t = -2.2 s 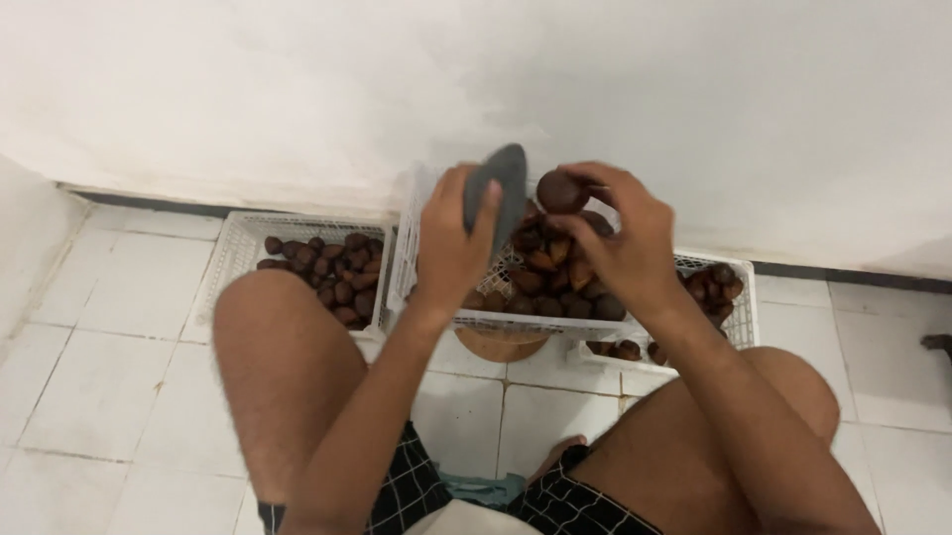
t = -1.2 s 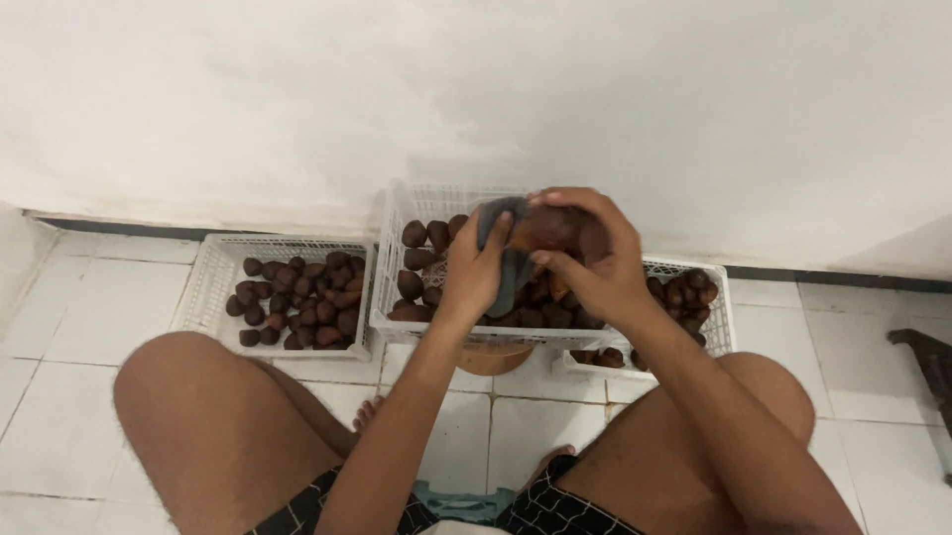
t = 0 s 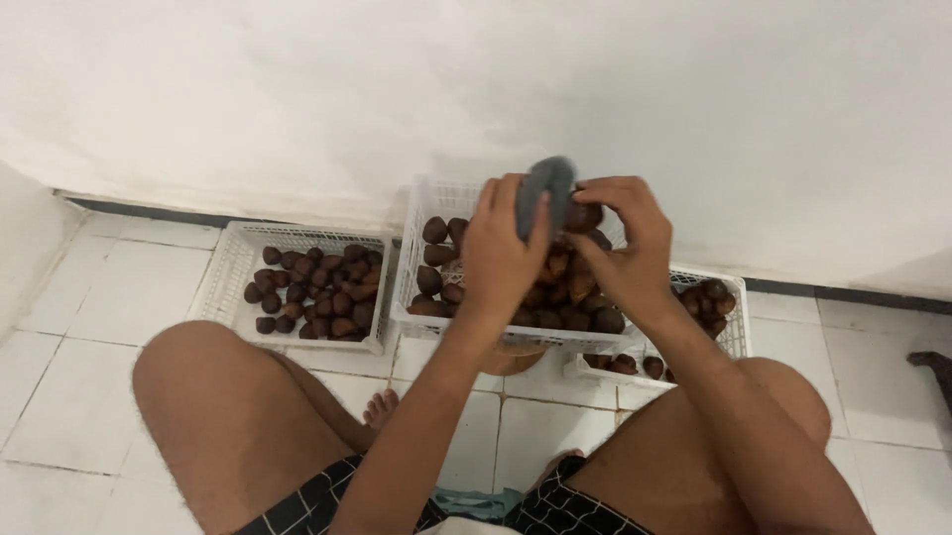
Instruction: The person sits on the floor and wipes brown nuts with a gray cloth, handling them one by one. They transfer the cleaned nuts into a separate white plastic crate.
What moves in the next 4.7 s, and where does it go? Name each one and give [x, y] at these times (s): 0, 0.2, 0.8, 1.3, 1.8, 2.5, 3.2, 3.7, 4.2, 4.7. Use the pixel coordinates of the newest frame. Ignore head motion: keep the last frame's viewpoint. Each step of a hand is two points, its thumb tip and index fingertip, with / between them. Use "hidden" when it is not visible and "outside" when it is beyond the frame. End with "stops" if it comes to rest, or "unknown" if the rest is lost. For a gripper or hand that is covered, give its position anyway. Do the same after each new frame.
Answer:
gray cloth: [546, 193] [516, 236] [527, 220] [573, 197] [583, 236] [581, 221] [575, 227] [571, 227] [583, 224] [580, 229]
brown teardrop-shaped fruit: [582, 214] [573, 215] [585, 211] [574, 204] [565, 198] [592, 198] [629, 198] [615, 191] stops
left hand: [546, 196]/[532, 185] [520, 198]/[509, 193] [532, 196]/[530, 201] [579, 197]/[561, 174] [588, 229]/[584, 212] [586, 218]/[577, 200] [565, 216]/[562, 214] [563, 214]/[562, 217] [578, 215]/[573, 204] [574, 205]/[582, 204]
right hand: [567, 219]/[580, 195] [559, 236]/[597, 196] [566, 230]/[598, 197] [591, 203]/[578, 172] [565, 224]/[567, 188] [566, 211]/[581, 171] [676, 207]/[611, 162] [652, 185]/[613, 156] [598, 185]/[591, 174] [604, 188]/[576, 178]

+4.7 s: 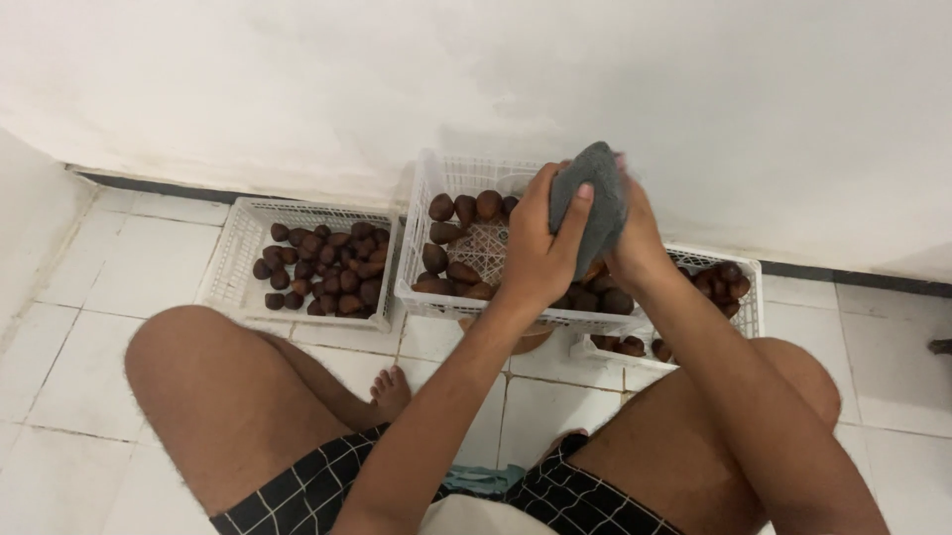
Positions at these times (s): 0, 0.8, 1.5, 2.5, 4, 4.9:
gray cloth: [591, 205] [577, 215] [577, 209] [573, 228] [542, 198] [220, 272]
brown teardrop-shaped fruit: [633, 159] [645, 158] [610, 169] [599, 182] hidden [364, 325]
left hand: [585, 178]/[594, 178] [567, 197]/[576, 209] [578, 182]/[586, 176] [577, 202]/[581, 201] [531, 180]/[542, 168] [230, 255]/[222, 262]
right hand: [618, 162]/[589, 152] [630, 148]/[625, 146] [634, 148]/[595, 143] [641, 145]/[601, 145] [546, 164]/[533, 164] [358, 333]/[356, 314]

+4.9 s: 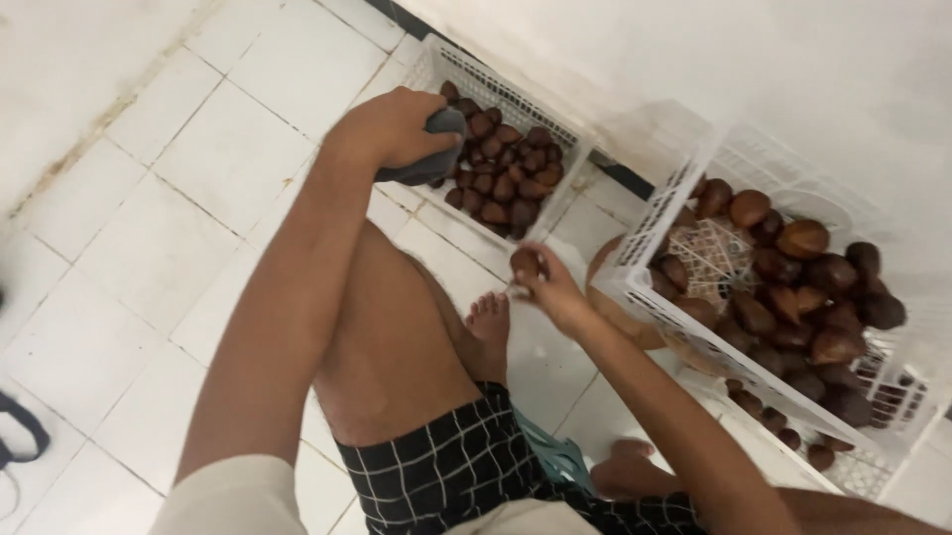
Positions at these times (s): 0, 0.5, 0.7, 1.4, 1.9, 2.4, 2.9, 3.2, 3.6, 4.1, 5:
gray cloth: [431, 149] [458, 142] [502, 158] outside [841, 512] [792, 432] [792, 426] [862, 463] [825, 466] [800, 401] [800, 401]
dark brown fruit: hidden hidden hidden hidden [801, 425] [801, 425] [801, 425] [801, 425] [801, 425] [882, 436] outside
reddish-brown fruit: hidden hidden hidden hidden hidden hidden hidden hidden hidden [713, 339] outside
left hand: [454, 135]/[436, 136] [486, 126]/[463, 131] [558, 148]/[528, 134] [794, 232]/[797, 230] outside [767, 384]/[770, 376] [696, 357]/[716, 344] [725, 369]/[737, 358] [722, 373]/[733, 361] [699, 364]/[709, 357] outside
right hand: [518, 271]/[519, 247] [503, 220]/[512, 204] [529, 219]/[536, 193] outside [866, 486]/[870, 466] [832, 420]/[844, 425] [791, 432]/[820, 429] [862, 467]/[909, 470] [826, 463]/[865, 469] [737, 403]/[751, 390] outside

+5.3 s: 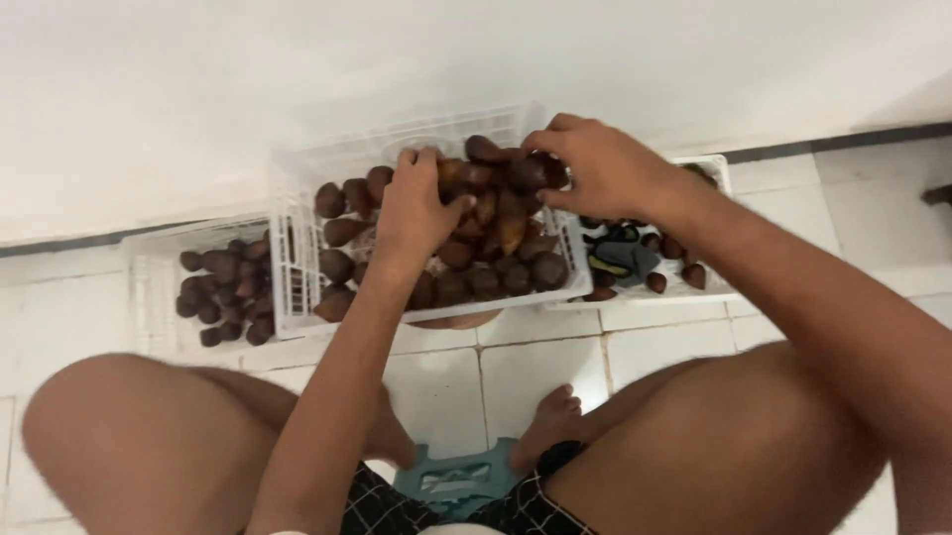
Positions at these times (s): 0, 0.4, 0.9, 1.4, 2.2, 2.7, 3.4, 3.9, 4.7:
round dark brown fruit: [694, 172] [694, 172] [693, 175] [689, 186] [694, 169] [699, 152] [434, 211] hidden hidden
left hand: [472, 196]/[443, 165] [429, 216]/[408, 196] [616, 139]/[600, 113] [613, 126]/[602, 111] [425, 121]/[414, 106] [350, 203]/[343, 182] [391, 245]/[378, 233] [449, 210]/[455, 179] [594, 185]/[590, 184]
right hand: [543, 198]/[522, 155] [504, 182]/[479, 152] [657, 194]/[689, 163] [645, 216]/[659, 183] [646, 235]/[651, 213] [661, 167]/[680, 138] [399, 242]/[399, 205] [483, 165]/[490, 140] [657, 232]/[660, 218]

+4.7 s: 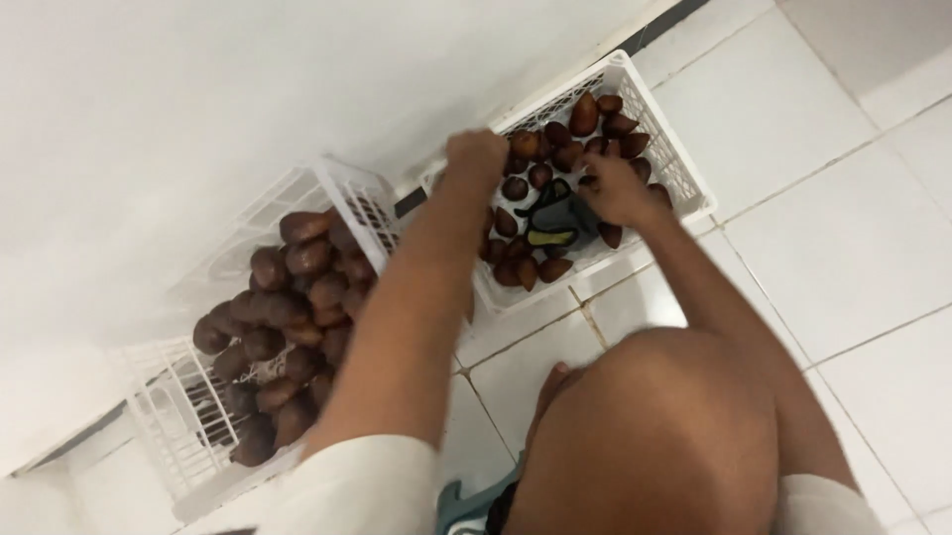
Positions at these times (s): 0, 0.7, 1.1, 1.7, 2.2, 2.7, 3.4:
handful of dark brown fruits: hidden hidden hidden [512, 169] [508, 161] [491, 93] [79, 305]
left hand: [493, 159]/[491, 158] [496, 211]/[512, 170] [497, 221]/[515, 173] [508, 221]/[524, 179] [512, 160]/[516, 179] [465, 120]/[497, 96] [115, 337]/[103, 277]
right hand: [573, 184]/[575, 163] [538, 188]/[544, 128] [546, 192]/[550, 152] [539, 201]/[548, 154] [552, 198]/[549, 162] [545, 202]/[550, 151] [552, 186]/[557, 150]

